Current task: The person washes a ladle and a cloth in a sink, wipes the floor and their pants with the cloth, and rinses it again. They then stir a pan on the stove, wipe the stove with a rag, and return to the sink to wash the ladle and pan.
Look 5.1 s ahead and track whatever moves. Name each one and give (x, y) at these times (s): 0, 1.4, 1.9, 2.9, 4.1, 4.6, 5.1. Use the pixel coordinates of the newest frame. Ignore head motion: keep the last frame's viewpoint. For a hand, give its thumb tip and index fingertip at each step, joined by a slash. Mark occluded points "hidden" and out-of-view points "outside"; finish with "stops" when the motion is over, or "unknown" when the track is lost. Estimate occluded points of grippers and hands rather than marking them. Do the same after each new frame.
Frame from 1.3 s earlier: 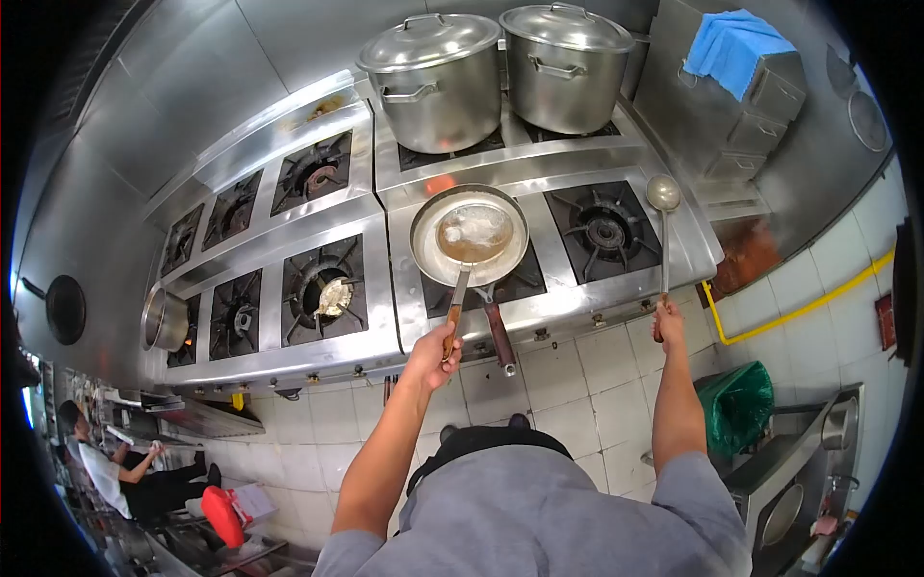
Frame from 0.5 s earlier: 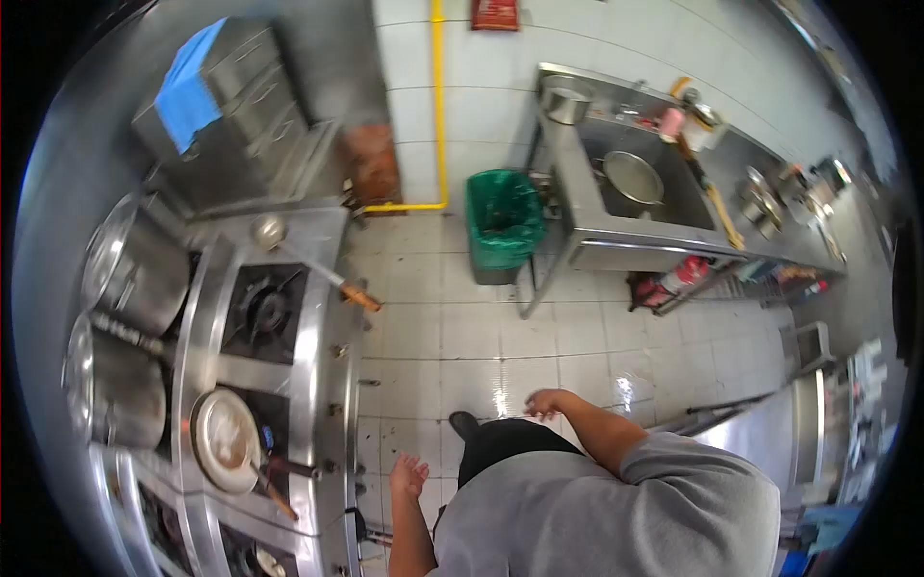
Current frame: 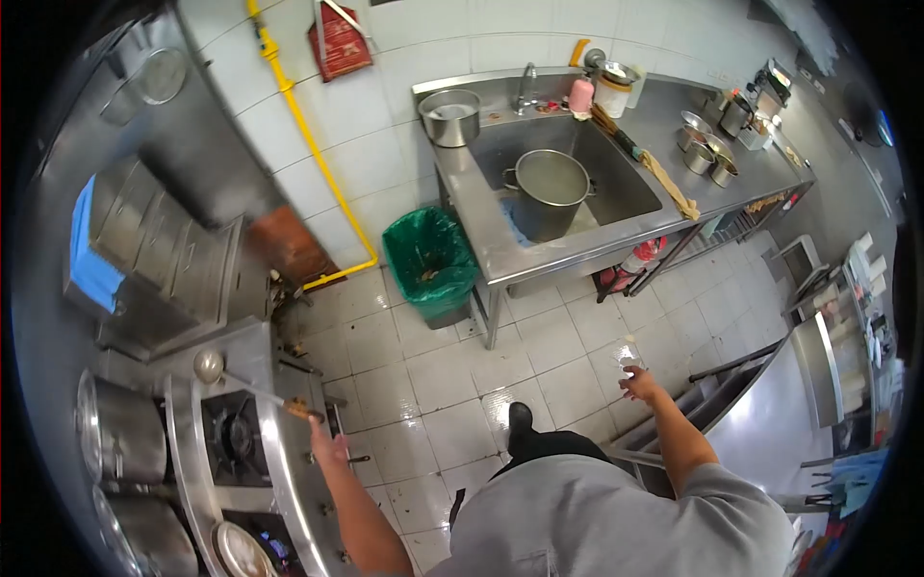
steel ladle with wooden handle: (254, 388) (254, 388) (254, 388) (254, 388) (254, 388) (254, 388) (252, 355)
two-handled steel pot of cloudy water: (550, 188) (550, 176) (560, 170) (571, 169) stops
wet blue cloth: (513, 224) (513, 224) (513, 224) (500, 184) (499, 197) stops
left hand: (311, 414)/(317, 426) (536, 188)/(528, 188) (531, 181)/(530, 177) (507, 193)/(500, 193) (489, 140)/(488, 144) (342, 388)/(333, 403) (319, 367)/(321, 372)
right hand: (619, 378)/(622, 366) (552, 138)/(546, 129) (554, 167)/(549, 148) (561, 182)/(555, 168) (544, 130)/(537, 130) (597, 185)/(593, 183) (493, 207)/(481, 192)

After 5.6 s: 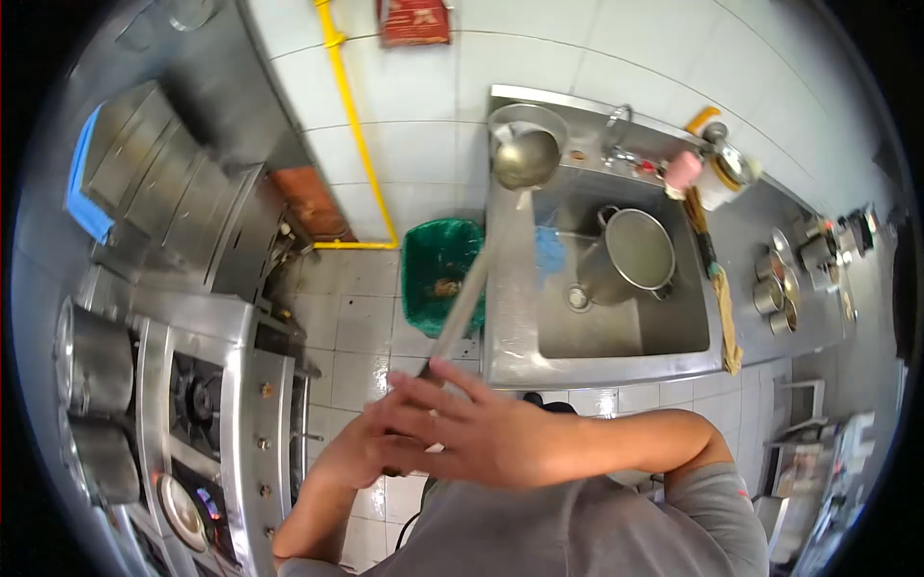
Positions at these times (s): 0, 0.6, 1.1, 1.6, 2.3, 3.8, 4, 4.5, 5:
steel ladle with wooden handle: (476, 274) (641, 250) (633, 226) (600, 218) (595, 213) (580, 189) (568, 199) (612, 196) (597, 200)
left hand: (427, 439)/(429, 385) (659, 299)/(646, 293) (529, 282)/(499, 264) stops
right hand: (446, 464)/(387, 447) (636, 312)/(631, 289) (647, 194)/(654, 193) (606, 204)/(611, 208) (604, 191)/(610, 197) (574, 147)/(581, 154) (563, 167)/(569, 173) (621, 150)/(625, 157) (612, 154)/(615, 160)

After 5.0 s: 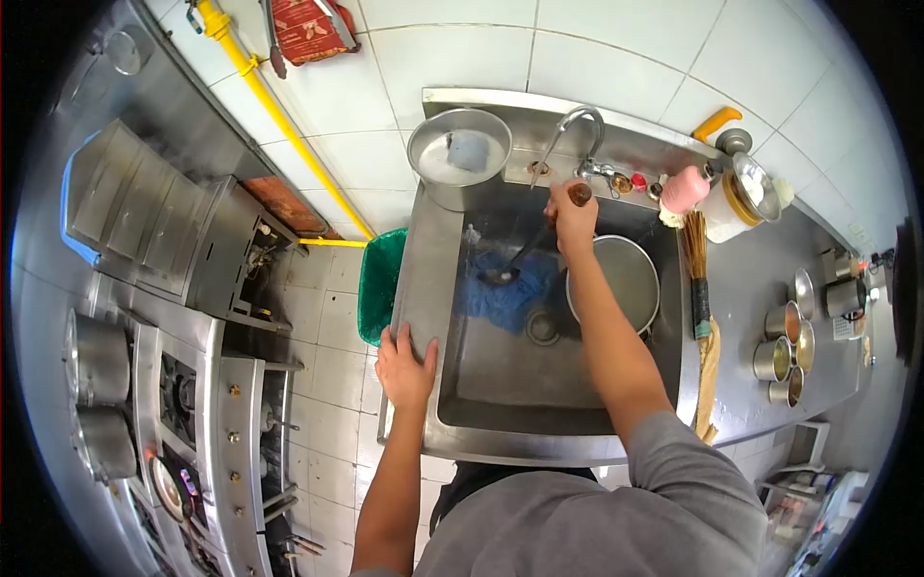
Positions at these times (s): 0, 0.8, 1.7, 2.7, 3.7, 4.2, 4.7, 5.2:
steel ladle with wooden handle: (530, 245) (539, 244) (555, 240) (537, 240) (534, 237) (537, 335) (540, 239) (521, 252)
wet blue cloth: (505, 290) (506, 294) (486, 282) (490, 289) (491, 315) (495, 314) (487, 257) (498, 275)
right hand: (559, 180)/(564, 188) (574, 196)/(579, 205) (583, 191)/(590, 203) (561, 173)/(565, 184) (552, 195)/(556, 205) (535, 252)/(541, 261) (568, 182)/(573, 192) (537, 210)/(543, 219)

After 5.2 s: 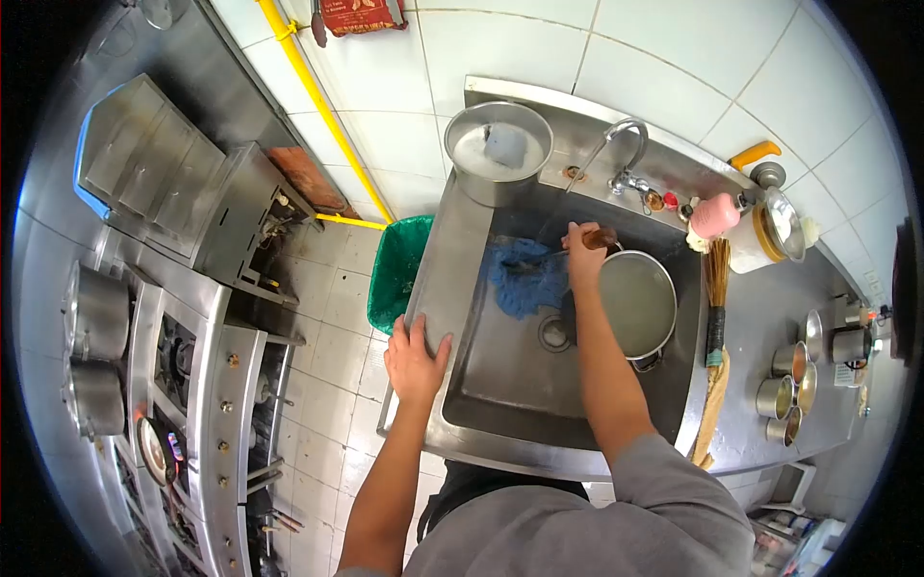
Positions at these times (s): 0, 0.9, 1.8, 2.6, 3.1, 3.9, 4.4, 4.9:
steel ladle with wooden handle: (549, 257) (557, 243) (558, 236) (529, 252) (547, 280) (529, 267) (527, 316) (572, 241)
wet blue cloth: (525, 278) (528, 289) (530, 277) (521, 290) (513, 286) (511, 289) (510, 289) (522, 278)
right hand: (571, 216)/(575, 226) (577, 184)/(582, 195) (586, 187)/(592, 200) (538, 216)/(545, 224) (513, 207)/(523, 212) (542, 218)/(551, 229) (574, 226)/(578, 234) (586, 202)/(593, 213)

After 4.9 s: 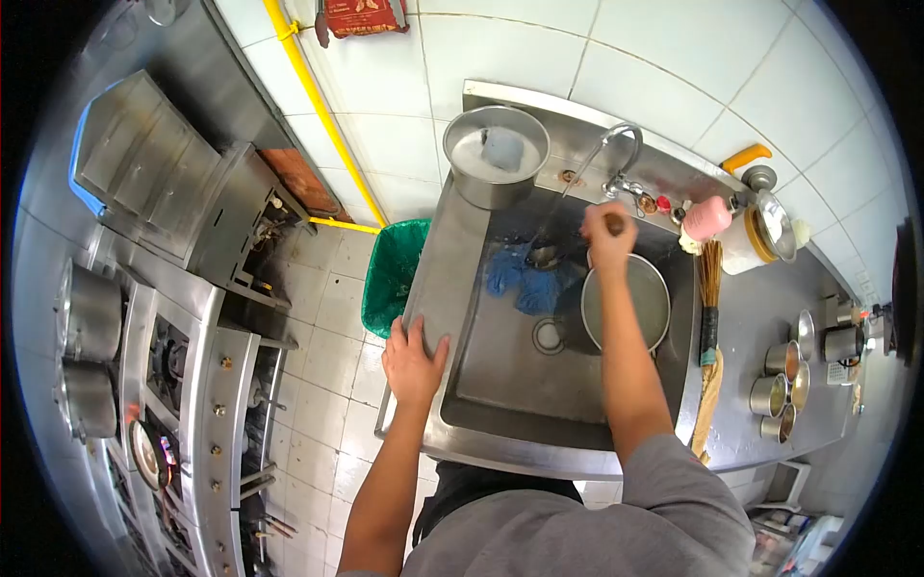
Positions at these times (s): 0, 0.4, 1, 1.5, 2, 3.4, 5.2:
steel ladle with wooden handle: (569, 242) (543, 253) (543, 264) (540, 278) (558, 259) (556, 249) (540, 262)
right hand: (583, 204)/(590, 215) (565, 217)/(570, 228) (517, 192)/(524, 195) (545, 228)/(551, 240) (566, 192)/(571, 205) (565, 188)/(571, 198) (589, 237)/(590, 245)

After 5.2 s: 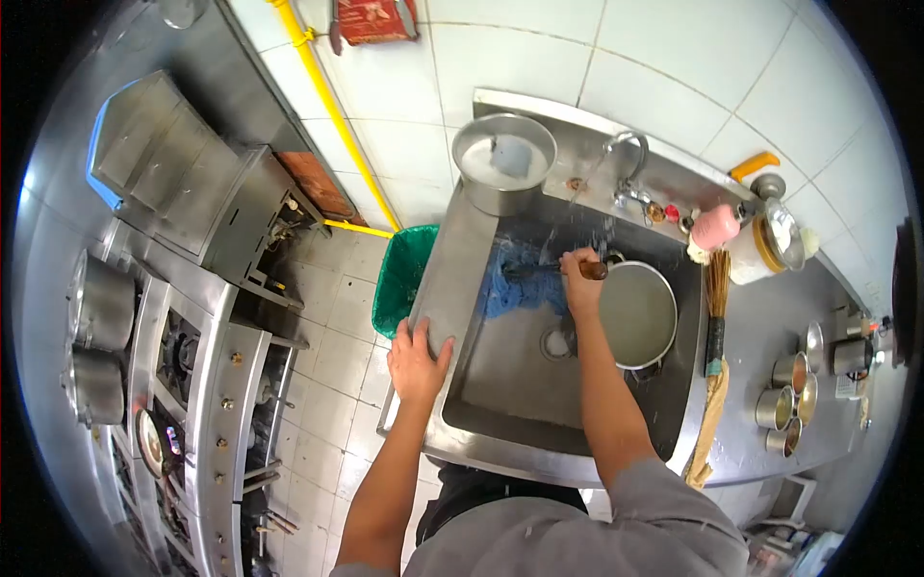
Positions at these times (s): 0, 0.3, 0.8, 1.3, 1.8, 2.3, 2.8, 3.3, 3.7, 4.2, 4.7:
steel ladle with wooden handle: (546, 268) (541, 278) (559, 258) (545, 262) (549, 246) (582, 264) (583, 261) (582, 274) (557, 254) (521, 307) (548, 339)
wet blue cloth: (521, 281) (513, 283) (520, 283) (519, 283) (520, 290) (516, 289) (521, 290) (515, 305) (516, 301) (504, 305) (504, 305)
right hand: (595, 244)/(595, 252) (573, 236)/(578, 248) (592, 226)/(597, 236) (574, 218)/(573, 231) (572, 192)/(568, 205) (624, 216)/(617, 222) (651, 228)/(645, 232) (616, 224)/(611, 234) (605, 207)/(601, 218) (539, 256)/(543, 275) (576, 243)/(575, 261)

